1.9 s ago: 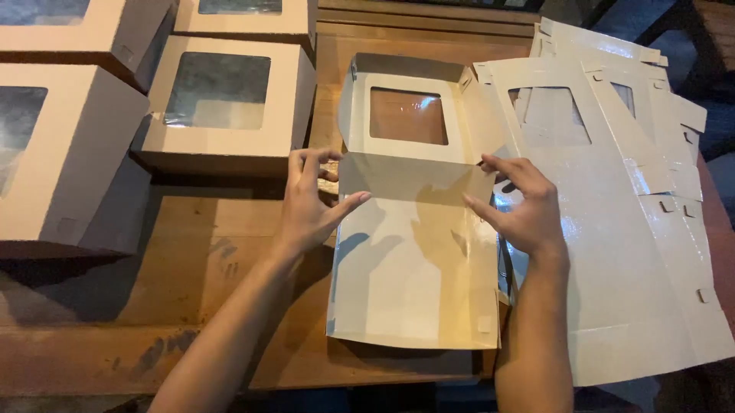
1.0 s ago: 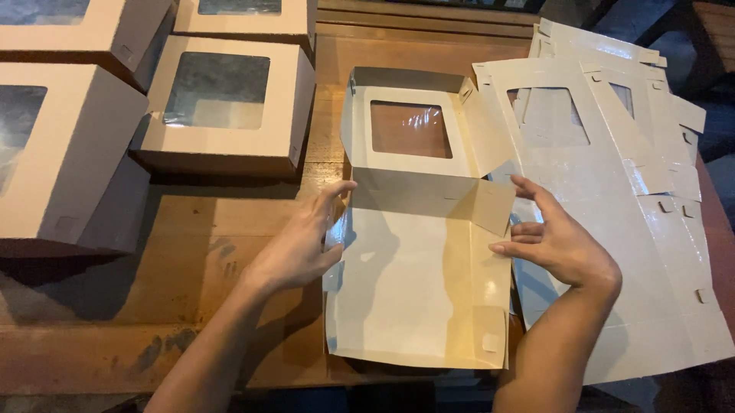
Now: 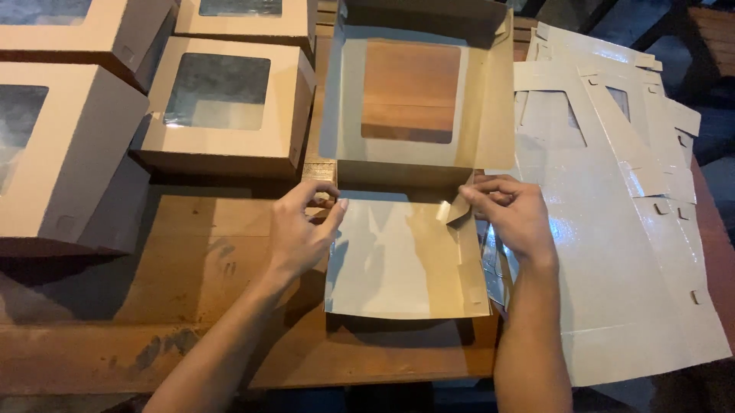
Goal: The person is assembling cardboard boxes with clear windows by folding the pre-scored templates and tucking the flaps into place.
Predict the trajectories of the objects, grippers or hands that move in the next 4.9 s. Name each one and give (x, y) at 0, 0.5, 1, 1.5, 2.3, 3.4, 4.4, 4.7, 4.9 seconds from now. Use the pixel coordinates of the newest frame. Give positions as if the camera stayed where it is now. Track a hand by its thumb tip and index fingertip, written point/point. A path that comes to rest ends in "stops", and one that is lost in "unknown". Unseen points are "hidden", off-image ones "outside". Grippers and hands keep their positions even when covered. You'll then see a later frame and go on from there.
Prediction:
cardboard box with clear window: (410, 172) (393, 175) (394, 174) (392, 172) (389, 174) (392, 173) (390, 175) (391, 174) (398, 176)
left hand: (341, 202)/(338, 193) (330, 192)/(326, 186) (421, 219)/(430, 192) (447, 197)/(450, 191) (445, 185)/(446, 178) (451, 191)/(448, 186) (432, 192)/(450, 187) (441, 199)/(452, 175) (448, 213)/(463, 178)
right hand: (459, 192)/(467, 186) (441, 197)/(457, 184) (443, 201)/(455, 181) (447, 203)/(455, 179) (458, 195)/(459, 170) (466, 186)/(472, 169) (452, 202)/(461, 181) (452, 204)/(464, 175) (463, 198)/(467, 177)

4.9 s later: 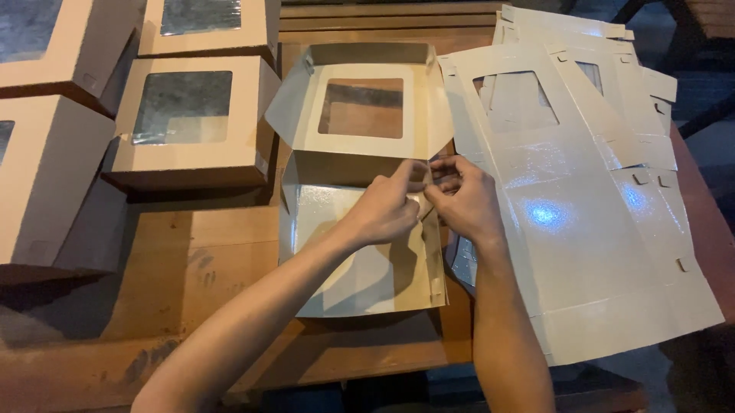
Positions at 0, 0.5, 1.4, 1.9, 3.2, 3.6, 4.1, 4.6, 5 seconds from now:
cardboard box with clear window: (362, 172) (364, 176) (361, 159) (359, 152) (359, 155) (364, 156) (361, 154) (358, 155) (357, 166)
left hand: (412, 204)/(426, 168) (291, 171)/(274, 194) (311, 189)/(299, 185) (320, 194)/(301, 188) (292, 189)/(300, 192) (298, 191)/(307, 191) (295, 186)/(296, 186) (290, 189)/(299, 183) (289, 191)/(303, 203)
right hand: (429, 187)/(431, 166) (429, 184)/(434, 178) (412, 184)/(433, 152) (293, 178)/(311, 179) (300, 186)/(306, 175) (305, 188)/(310, 177) (313, 190)/(317, 178) (301, 204)/(302, 185) (298, 227)/(300, 192)

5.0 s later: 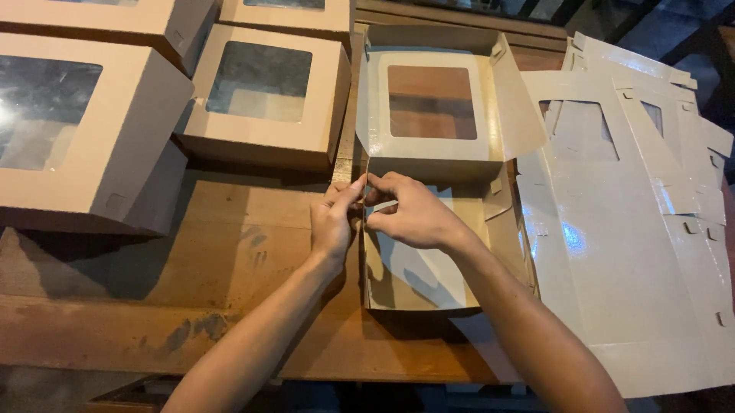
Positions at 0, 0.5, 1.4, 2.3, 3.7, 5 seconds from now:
cardboard box with clear window: (434, 170) (436, 173) (419, 199) (425, 201) (458, 229) (445, 167)
left hand: (356, 183)/(367, 197) (365, 180)/(368, 202) (341, 210)/(336, 227) (346, 203)/(339, 222) (319, 177)/(340, 150) (374, 195)/(357, 169)
right hand: (371, 221)/(370, 186) (361, 243)/(361, 197) (558, 142)/(566, 167) (474, 194)/(480, 175) (667, 238)/(579, 167) (540, 182)/(539, 174)

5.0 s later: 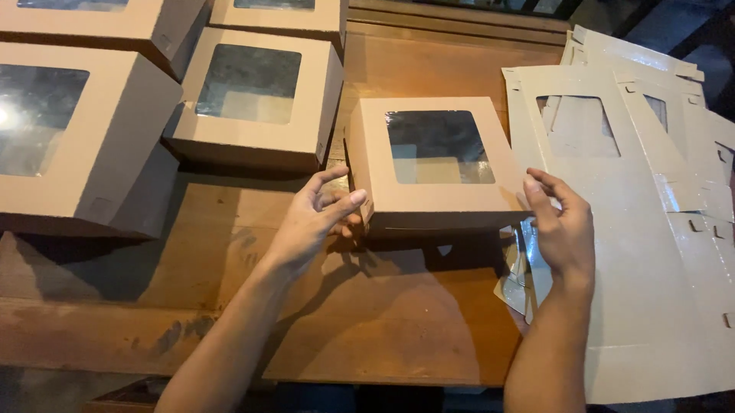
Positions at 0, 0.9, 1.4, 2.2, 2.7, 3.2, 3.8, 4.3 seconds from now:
cardboard box with clear window: (434, 166) (437, 160) (441, 159) (436, 156) (441, 166) (331, 277) (229, 272) (222, 266)
left hand: (361, 197)/(346, 171) (368, 196)/(356, 183) (374, 198)/(362, 185) (381, 205)/(358, 181) (339, 202)/(322, 178) (231, 300)/(226, 275) (165, 356)/(92, 350) (255, 348)/(189, 321)
right hand: (532, 180)/(532, 172) (519, 199)/(521, 192) (523, 211)/(520, 199) (492, 206)/(478, 204) (520, 253)/(497, 167) (471, 191)/(503, 158) (459, 199)/(486, 164) (457, 201)/(480, 168)

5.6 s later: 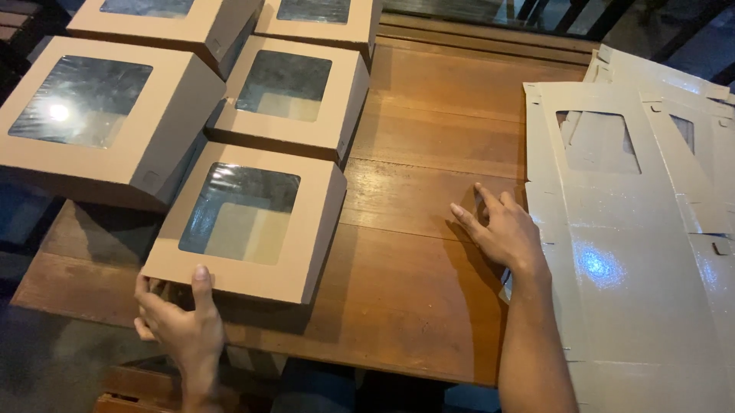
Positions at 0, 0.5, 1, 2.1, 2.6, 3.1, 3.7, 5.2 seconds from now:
cardboard box with clear window: (246, 221) (248, 246) (334, 73) (303, 18) (298, 11) (299, 34) stops
flat cardboard box template with window: (629, 243) (629, 243) (629, 243) (629, 243) (629, 243) (629, 243) (622, 238) (550, 232)
left hand: (199, 269)/(147, 274) (216, 310)/(140, 330) (268, 98)/(207, 93) (393, 41)/outside (366, 26)/outside (416, 222)/(424, 194) (401, 230)/(399, 210) (378, 198)/(391, 184)
right hand: (455, 205)/(478, 184) (457, 207)/(477, 185) (453, 207)/(478, 190) (451, 207)/(474, 185) (451, 207)/(475, 184) (448, 210)/(475, 185) (528, 207)/(552, 197) (604, 280)/(609, 270)

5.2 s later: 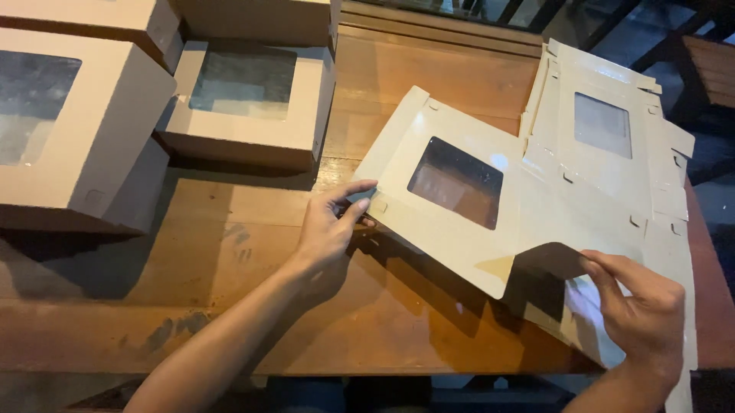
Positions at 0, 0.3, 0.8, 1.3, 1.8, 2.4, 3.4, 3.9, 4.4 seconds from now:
flat cardboard box template with window: (534, 224) (543, 215) (510, 199) (504, 203) (500, 203) (519, 209) (523, 207) (520, 208) (504, 182)
left hand: (366, 201)/(378, 185) (365, 198)/(371, 184) (367, 202)/(370, 199) (365, 221)/(365, 202) (361, 228)/(363, 216) (370, 218)/(354, 219) (381, 228)/(379, 217) (383, 235)/(376, 218) (407, 259)/(377, 219)
right hand: (584, 264)/(587, 255) (598, 260)/(603, 251) (556, 239)/(557, 242) (461, 256)/(466, 216) (403, 234)/(397, 226) (422, 225)/(446, 221) (437, 207)/(457, 218) (407, 205)/(414, 189) (383, 195)/(403, 160)

